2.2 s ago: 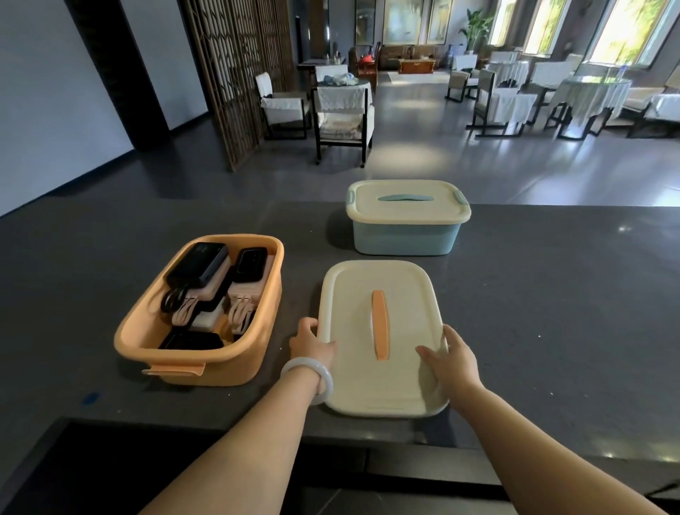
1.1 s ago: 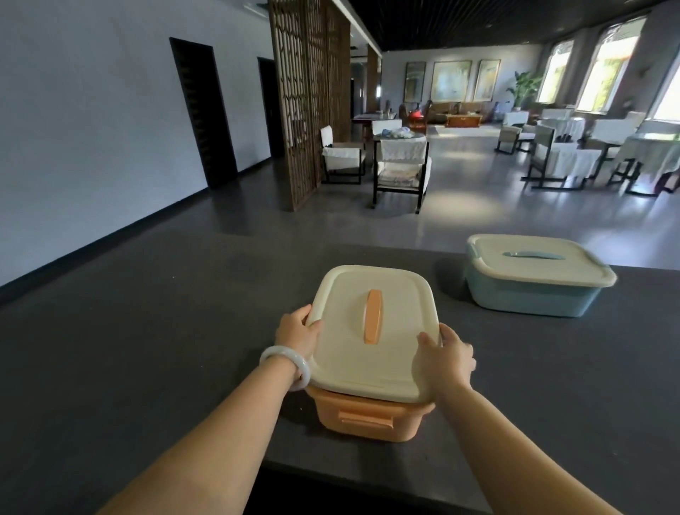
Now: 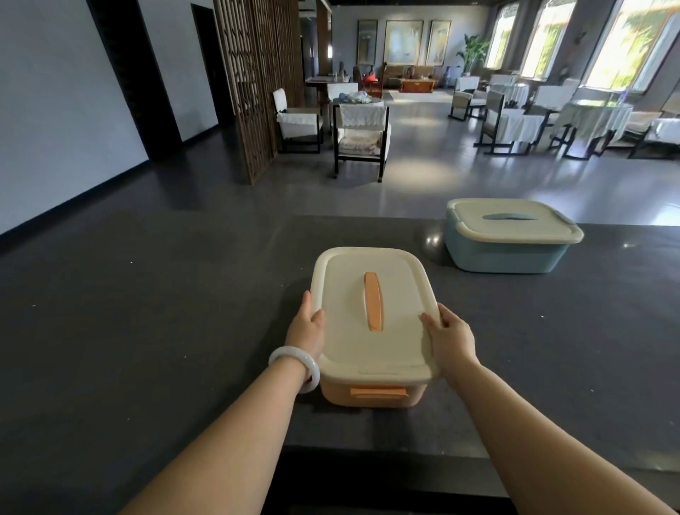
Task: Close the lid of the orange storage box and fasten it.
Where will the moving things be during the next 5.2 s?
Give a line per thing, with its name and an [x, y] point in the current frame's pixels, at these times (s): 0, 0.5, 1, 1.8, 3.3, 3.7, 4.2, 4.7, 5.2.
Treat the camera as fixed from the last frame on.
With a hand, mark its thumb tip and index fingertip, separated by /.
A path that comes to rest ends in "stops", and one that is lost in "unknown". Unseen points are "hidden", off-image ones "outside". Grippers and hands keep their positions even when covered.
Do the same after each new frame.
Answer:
orange storage box: [374, 353] [374, 353] [374, 353] [374, 353] [384, 352] [387, 353] [400, 358] [414, 357] [414, 357]
cream lid with orange handle: [374, 308] [373, 310] [373, 311] [376, 313] [383, 311] [387, 312] [397, 323] [406, 324] [408, 324]
left hand: [316, 307]/[303, 287] [347, 336]/[349, 311] [367, 398]/[369, 338] [371, 383]/[369, 338] [313, 298]/[299, 311] [308, 289]/[310, 283] [332, 353]/[315, 347] [324, 335]/[322, 330] [325, 335]/[313, 318]
right hand: [426, 312]/[423, 307] [396, 332]/[408, 304] [385, 400]/[382, 337] [385, 387]/[383, 341] [361, 315]/[386, 290] [366, 320]/[384, 292] [390, 303]/[386, 302] [326, 318]/[326, 298] [333, 314]/[325, 299]

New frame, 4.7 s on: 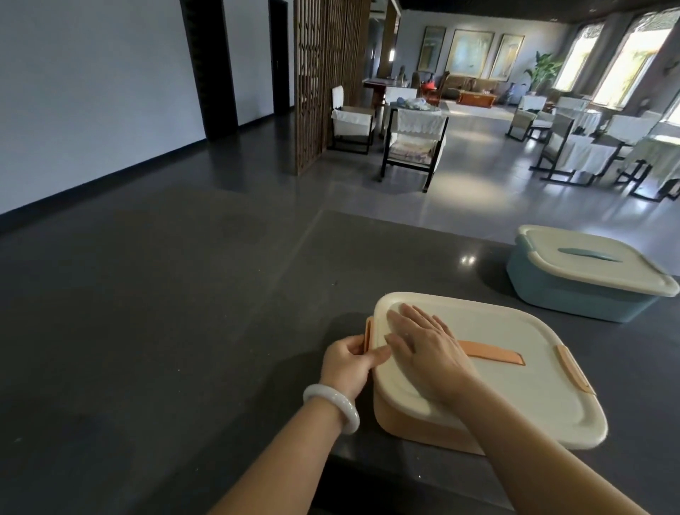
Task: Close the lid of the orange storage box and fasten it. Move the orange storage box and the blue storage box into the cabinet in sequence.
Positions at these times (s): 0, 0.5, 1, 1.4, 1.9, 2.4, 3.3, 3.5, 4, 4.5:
orange storage box: [478, 391] [478, 391] [478, 391] [478, 391] [467, 390] [468, 391] [585, 414] outside outside outside
cream lid with orange handle: [481, 355] [482, 355] [485, 357] [487, 355] [473, 354] [472, 354] [604, 379] outside outside outside
left hand: [391, 348]/[386, 343] [389, 348]/[376, 327] [399, 350]/[375, 323] [397, 342]/[374, 328] [379, 311]/[376, 317] [380, 314]/[373, 337] [502, 305]/[486, 336] [606, 331]/[580, 364] outside outside
right hand: [393, 331]/[392, 309] [400, 328]/[391, 309] [399, 330]/[390, 310] [399, 330]/[395, 311] [522, 342]/[532, 318] [526, 353]/[558, 360] outside outside outside unknown

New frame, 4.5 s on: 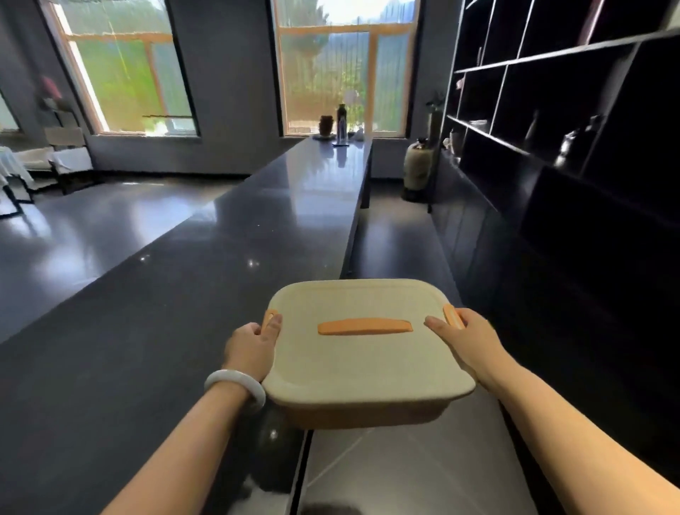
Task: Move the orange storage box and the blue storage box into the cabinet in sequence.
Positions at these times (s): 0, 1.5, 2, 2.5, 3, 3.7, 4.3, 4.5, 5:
orange storage box: [367, 367] [436, 179] [445, 166] [456, 157] [470, 155] [468, 157] [470, 157] [469, 154] [468, 150]
cream lid with orange handle: [365, 332] [438, 161] [446, 150] [457, 142] [471, 141] [469, 144] [471, 146] [470, 143] [469, 141]
left hand: [275, 313]/[269, 345] [413, 162]/[407, 169] [426, 153]/[423, 161] [446, 145]/[442, 153] [466, 145]/[461, 154] [473, 152]/[468, 158] [475, 153]/[472, 160] [468, 153]/[466, 159] [466, 151]/[468, 156]
right hand: [425, 317]/[437, 319] [458, 167]/[464, 170] [463, 157]/[468, 161] [473, 152]/[484, 158] [486, 157]/[489, 156] [482, 161]/[490, 168] stops

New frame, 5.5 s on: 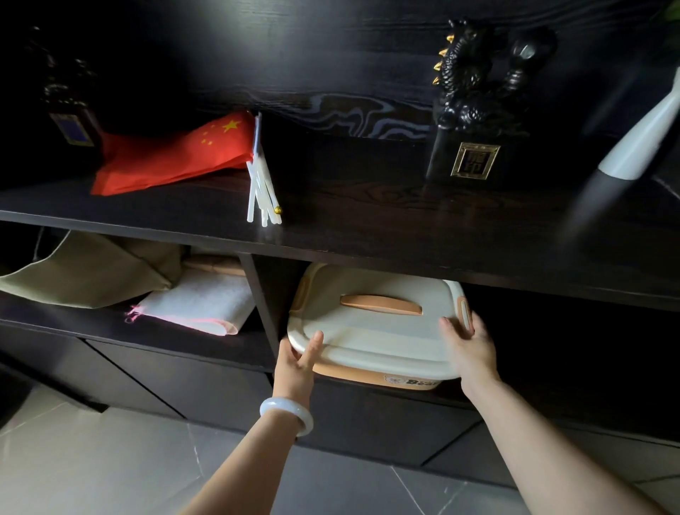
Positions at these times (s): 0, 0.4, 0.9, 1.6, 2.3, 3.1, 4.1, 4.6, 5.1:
orange storage box: [379, 336] [379, 340] [379, 339] [386, 345] [469, 407] hidden hidden hidden hidden
cream lid with orange handle: [380, 313] [380, 316] [379, 316] [389, 320] [472, 366] hidden hidden hidden hidden
left hand: [318, 332]/[309, 348] [313, 334]/[307, 354] [313, 334]/[307, 352] [326, 341]/[313, 351] outside unknown
right hand: [441, 318]/[466, 311] [437, 327]/[469, 314] [437, 325]/[469, 311] [447, 333]/[472, 317] outside unknown

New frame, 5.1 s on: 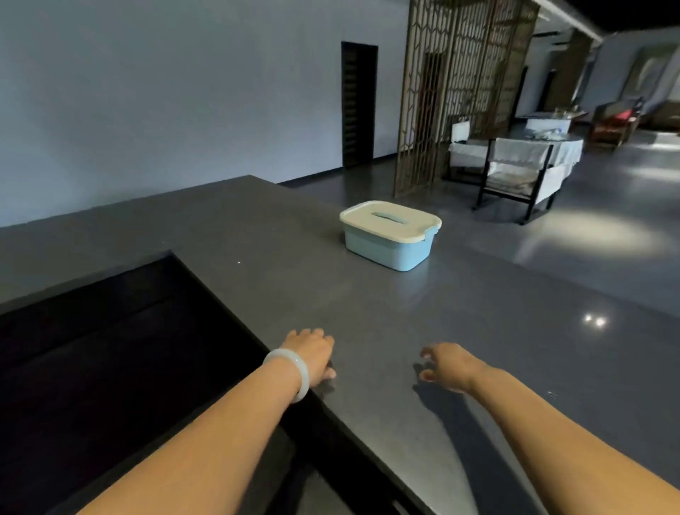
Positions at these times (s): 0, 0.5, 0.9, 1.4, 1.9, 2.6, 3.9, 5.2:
blue storage box with cream lid: [389, 235] [389, 235] [389, 235] [390, 235] [395, 242] [381, 260] outside hidden
left hand: [335, 368]/[326, 344] [329, 279]/[329, 265] [347, 241]/[343, 234] [359, 207]/[356, 201] [368, 211]/[358, 212] [350, 223]/[344, 220] [650, 503]/[625, 459] unknown
right hand: [423, 373]/[425, 356] [391, 292]/[401, 285] [399, 262]/[411, 263] [409, 231]/[424, 242] [410, 227]/[425, 235] [394, 246]/[415, 253] outside unknown

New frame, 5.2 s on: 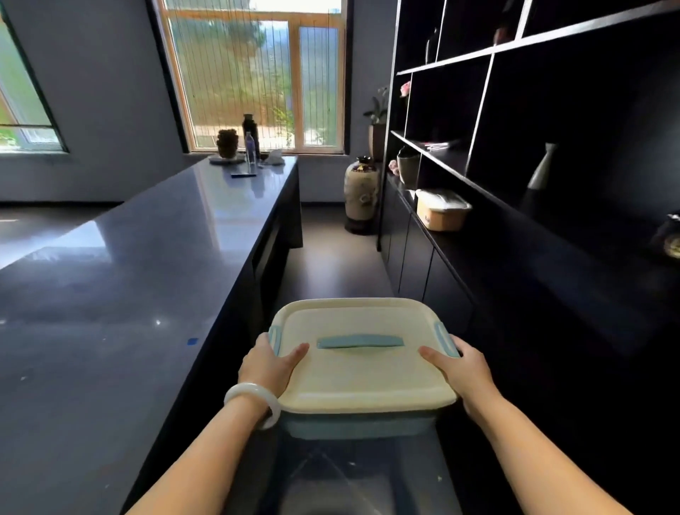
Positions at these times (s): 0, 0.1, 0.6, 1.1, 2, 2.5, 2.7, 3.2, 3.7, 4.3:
blue storage box with cream lid: [361, 364] [357, 326] [376, 238] [416, 210] [457, 231] [462, 235] [461, 233] stops
left hand: [307, 341]/[283, 343] [313, 305]/[292, 308] [351, 223]/[337, 225] [399, 198]/[388, 201] [450, 215]/[446, 216] [454, 219]/[454, 218] [453, 216]/[446, 220] [443, 214]/[440, 220] [444, 215]/[444, 225] [446, 217]/[445, 224]
right hand: [419, 349]/[430, 336] [408, 315]/[417, 306] [407, 234]/[414, 231] [441, 210]/[449, 209] [474, 236]/[494, 250] [475, 242]/[494, 256] [475, 241]/[494, 254] [470, 237]/[475, 249] [471, 235]/[471, 243] [472, 234]/[476, 243]

